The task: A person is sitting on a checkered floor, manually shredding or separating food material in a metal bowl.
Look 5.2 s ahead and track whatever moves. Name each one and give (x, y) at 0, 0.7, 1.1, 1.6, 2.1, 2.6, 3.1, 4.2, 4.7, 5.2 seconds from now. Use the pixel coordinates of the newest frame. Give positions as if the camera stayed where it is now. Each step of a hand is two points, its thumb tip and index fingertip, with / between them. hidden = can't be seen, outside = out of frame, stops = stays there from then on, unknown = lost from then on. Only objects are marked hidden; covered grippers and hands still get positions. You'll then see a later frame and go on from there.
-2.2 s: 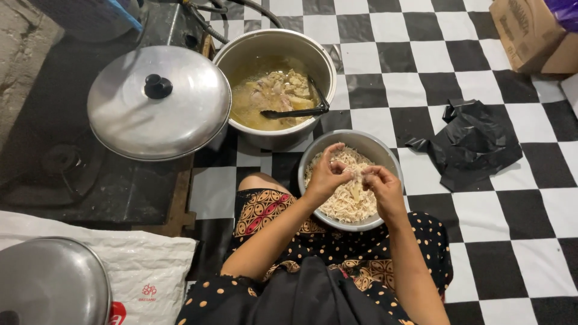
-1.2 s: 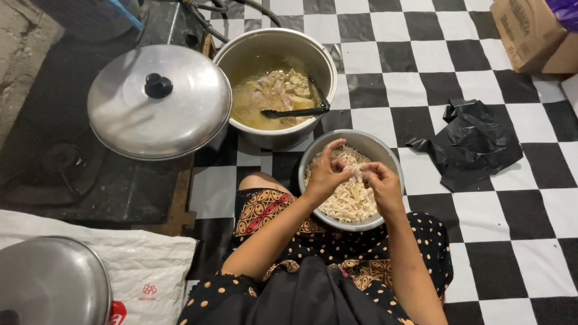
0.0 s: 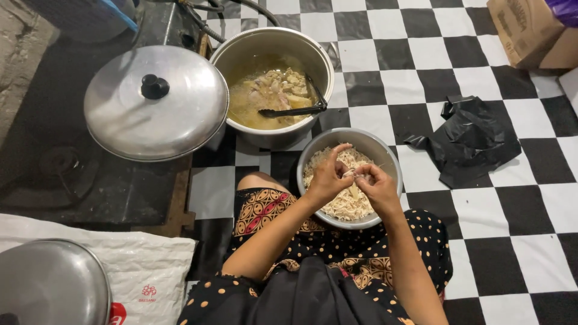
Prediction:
piece of cooked chicken: hidden hidden hidden hidden hidden hidden (351, 169) (354, 173) (363, 171) (377, 168)
left hand: (349, 180)/(348, 146) (352, 178)/(347, 147) (352, 176)/(344, 144) (353, 178)/(345, 144) (354, 174)/(353, 143) (343, 172)/(345, 155) (345, 179)/(347, 162) (348, 175)/(353, 161) (340, 177)/(347, 171) (340, 179)/(348, 169)
right hand: (356, 182)/(356, 174) (356, 180)/(358, 170) (354, 181)/(358, 175) (370, 174)/(367, 167) (363, 175)/(363, 169) (365, 177)/(367, 179) (359, 181)/(359, 163) (353, 180)/(358, 163) (373, 168)/(375, 158) (372, 170)/(380, 154)

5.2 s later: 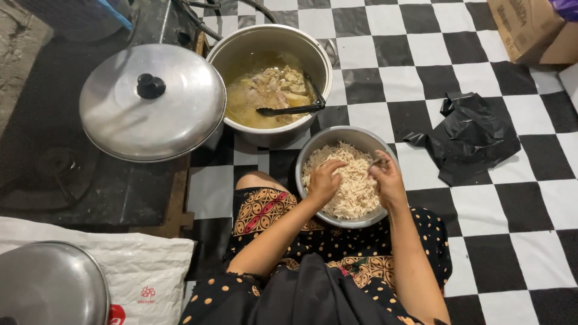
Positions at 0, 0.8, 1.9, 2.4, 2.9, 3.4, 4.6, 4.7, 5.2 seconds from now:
piece of cooked chicken: (376, 164) (354, 167) (359, 174) hidden hidden hidden hidden hidden hidden
piece of cooked chicken: hidden hidden hidden hidden hidden hidden (357, 186) (349, 178) (350, 174)
left hand: (338, 176)/(347, 165) (354, 170)/(349, 148) (358, 180)/(358, 168) (346, 187)/(346, 189) (356, 177)/(357, 153) (335, 181)/(335, 179) (341, 174)/(335, 153) (346, 174)/(338, 154) (350, 174)/(338, 149)
right hand: (370, 166)/(378, 150) (356, 171)/(360, 164) (359, 183)/(364, 170) (362, 187)/(358, 181) (374, 180)/(371, 170) (354, 189)/(349, 187) (357, 189)/(362, 177) (351, 182)/(356, 171) (352, 177)/(356, 172)

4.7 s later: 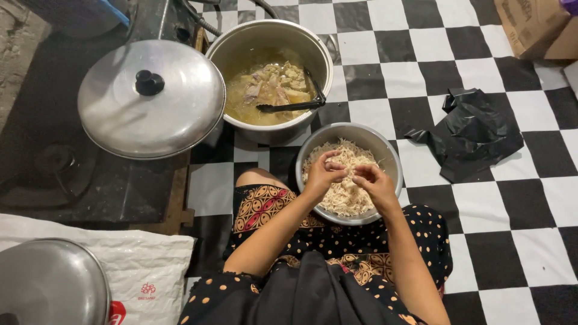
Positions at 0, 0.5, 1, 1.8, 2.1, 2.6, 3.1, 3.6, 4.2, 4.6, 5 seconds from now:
left hand: (346, 172)/(339, 152) (351, 172)/(339, 147) (354, 172)/(342, 142) (352, 171)/(341, 136) (353, 174)/(343, 137) (351, 182)/(353, 183) (358, 168)/(357, 160) (346, 169)/(346, 151) (358, 176)/(355, 154) (356, 177)/(353, 154) (353, 176)/(355, 153)
right hand: (352, 180)/(357, 169) (353, 176)/(357, 170) (357, 174)/(360, 167) (357, 175)/(357, 167) (358, 172)/(355, 166) (371, 185)/(371, 180) (366, 170)/(372, 164) (368, 182)/(370, 170) (357, 178)/(358, 171) (361, 179)/(362, 176) (370, 176)/(366, 172)

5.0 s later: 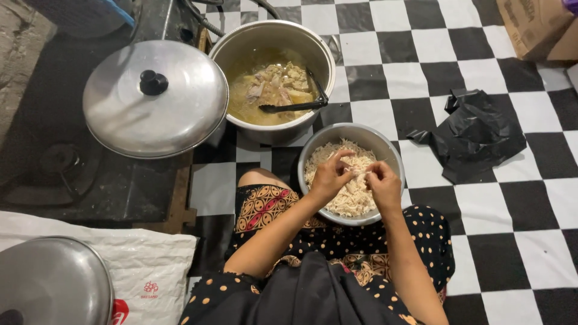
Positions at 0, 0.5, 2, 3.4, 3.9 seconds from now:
left hand: (354, 176)/(355, 153) (355, 177)/(352, 147) (353, 176)/(346, 140) stops
right hand: (370, 176)/(366, 171) (368, 176)/(362, 170) (367, 177)/(361, 172) (359, 174)/(355, 168) (355, 176)/(355, 171)

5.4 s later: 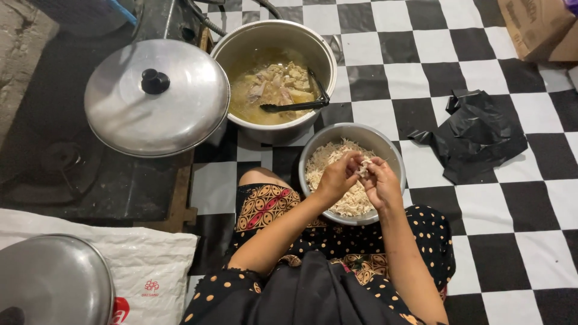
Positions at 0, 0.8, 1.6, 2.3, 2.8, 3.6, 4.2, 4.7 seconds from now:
left hand: (360, 177)/(361, 153) (360, 172)/(363, 144) (343, 191)/(350, 192) (356, 175)/(357, 151) (365, 184)/(377, 177) (359, 170)/(371, 165) (354, 164)/(357, 148) (355, 168)/(352, 153)
right hand: (372, 166)/(376, 162) (371, 170)/(368, 163) (377, 178)/(376, 171) (365, 176)/(366, 169) (383, 179)/(387, 176) (367, 185)/(367, 182) (363, 176)/(367, 168) (356, 171)/(358, 164)

